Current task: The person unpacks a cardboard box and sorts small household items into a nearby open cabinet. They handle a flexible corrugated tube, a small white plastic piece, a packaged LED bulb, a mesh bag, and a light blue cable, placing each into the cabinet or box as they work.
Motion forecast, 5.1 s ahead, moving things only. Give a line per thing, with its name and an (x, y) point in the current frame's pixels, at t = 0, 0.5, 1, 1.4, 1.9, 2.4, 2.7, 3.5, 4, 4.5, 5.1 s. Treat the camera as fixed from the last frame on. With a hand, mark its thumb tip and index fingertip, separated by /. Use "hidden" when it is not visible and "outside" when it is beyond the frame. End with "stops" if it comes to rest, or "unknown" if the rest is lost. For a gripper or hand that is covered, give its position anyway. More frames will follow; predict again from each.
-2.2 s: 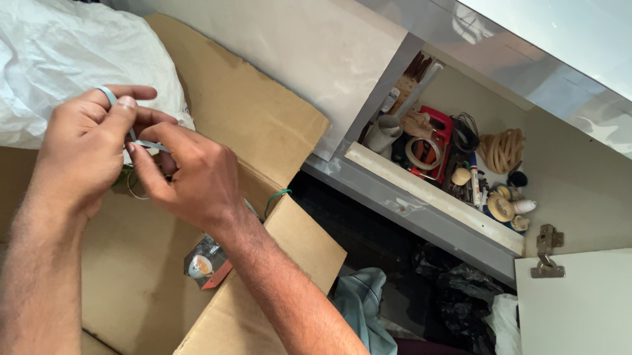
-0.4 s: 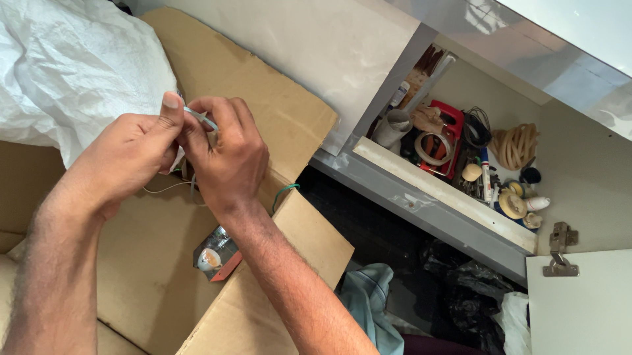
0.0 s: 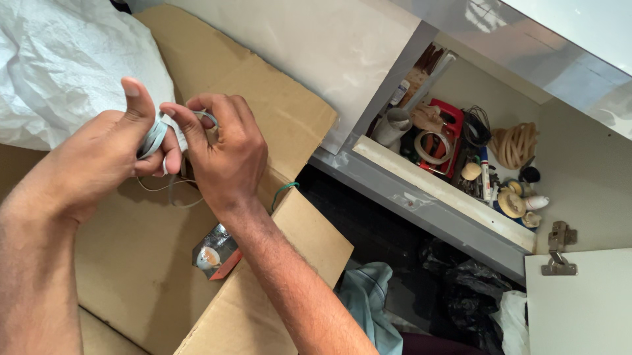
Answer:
light blue flat cable: (158, 134) (140, 119) (141, 131) (114, 116) (106, 116) (97, 109) (99, 109) (128, 123) (140, 136) (147, 143) (152, 137)
left hand: (133, 78)/(155, 172) (91, 64)/(155, 153) (120, 81)/(163, 94) (81, 65)/(109, 71) (56, 62)/(84, 72) (46, 59)/(89, 67) (66, 61)/(107, 72) (117, 81)/(144, 93) (145, 104)/(166, 120) (136, 88)/(161, 139) (131, 77)/(164, 160)
right hand: (167, 111)/(190, 110) (177, 109)/(179, 104) (175, 130)/(172, 119) (149, 141)/(151, 131) (141, 145)/(146, 139) (138, 151)/(144, 149) (145, 161)/(144, 154) (149, 146)/(150, 144) (146, 129)/(153, 127) (150, 125)/(158, 122) (160, 117)/(171, 115)

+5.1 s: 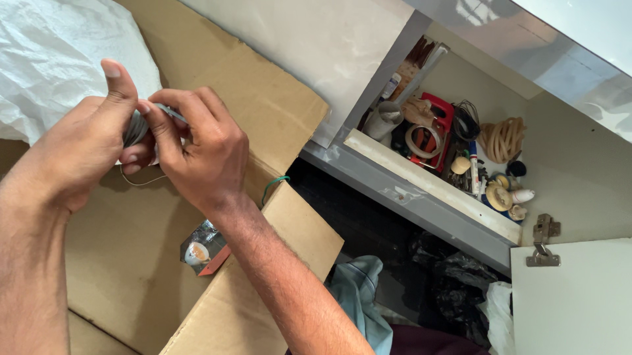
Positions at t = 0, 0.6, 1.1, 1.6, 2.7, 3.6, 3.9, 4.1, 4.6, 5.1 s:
light blue flat cable: (137, 126) (139, 133) (144, 134) (128, 115) (108, 112) (79, 99) (81, 98) (77, 96) (80, 100) (95, 103)
left hand: (113, 62)/(151, 151) (129, 70)/(143, 161) (120, 72)/(174, 143) (38, 50)/(146, 156) (73, 54)/(127, 61) (12, 41)/(64, 34) (13, 40)/(62, 34) (10, 40)/(62, 34) (15, 45)/(69, 42) (41, 47)/(101, 55)
right hand: (145, 105)/(157, 104) (149, 104)/(170, 106) (152, 104)/(173, 105) (160, 101)/(169, 99) (156, 116)/(164, 111) (123, 143)/(127, 137) (123, 144)/(128, 138) (122, 148)/(127, 141) (126, 152)/(129, 147) (134, 153)/(136, 147)

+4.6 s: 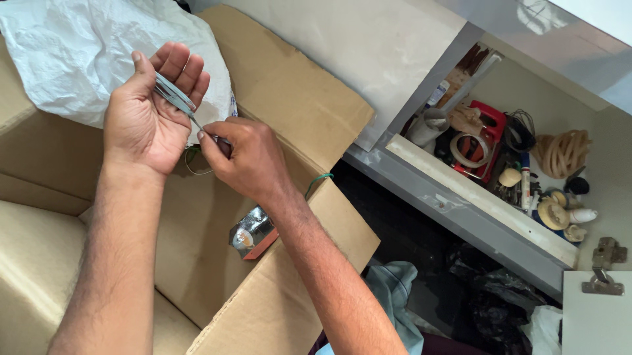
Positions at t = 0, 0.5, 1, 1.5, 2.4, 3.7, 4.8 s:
light blue flat cable: (174, 95) (184, 98) (198, 105) (199, 103) (206, 105) (228, 113) (232, 114)
left hand: (134, 53)/(169, 50) (151, 54)/(190, 60) (180, 61)/(213, 78) (187, 65)/(215, 85) (203, 78)/(230, 96) (202, 74)/(238, 130) (248, 112)/(217, 151)
right hand: (203, 137)/(205, 134) (209, 138)/(210, 134) (210, 135)/(213, 129) (211, 126)/(210, 117) (212, 118)/(210, 104) (230, 100)/(238, 95) (246, 99)/(251, 91)

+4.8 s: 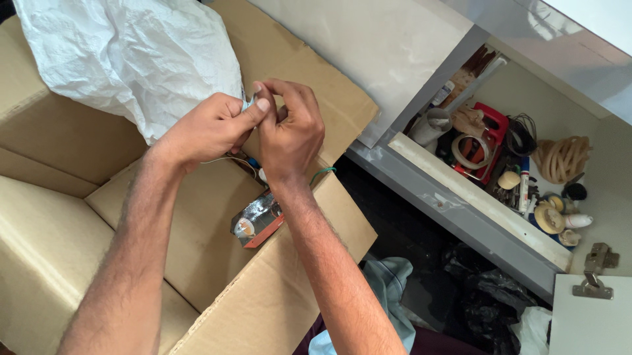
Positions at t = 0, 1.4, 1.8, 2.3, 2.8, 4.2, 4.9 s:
light blue flat cable: (247, 103) (223, 102) (229, 97) (232, 93) (247, 84) (253, 85) (238, 81)
left hand: (262, 101)/(229, 139) (217, 61)/(243, 87) (216, 61)/(248, 63) (224, 62)/(255, 66) (229, 60)/(260, 77) (274, 106)/(276, 106) (254, 79)/(257, 105)
right hand: (261, 88)/(267, 81) (219, 117)/(249, 78) (224, 103)/(238, 66) (237, 103)/(237, 87) (251, 91)/(252, 83) (265, 94)/(265, 83) (258, 97)/(254, 84)

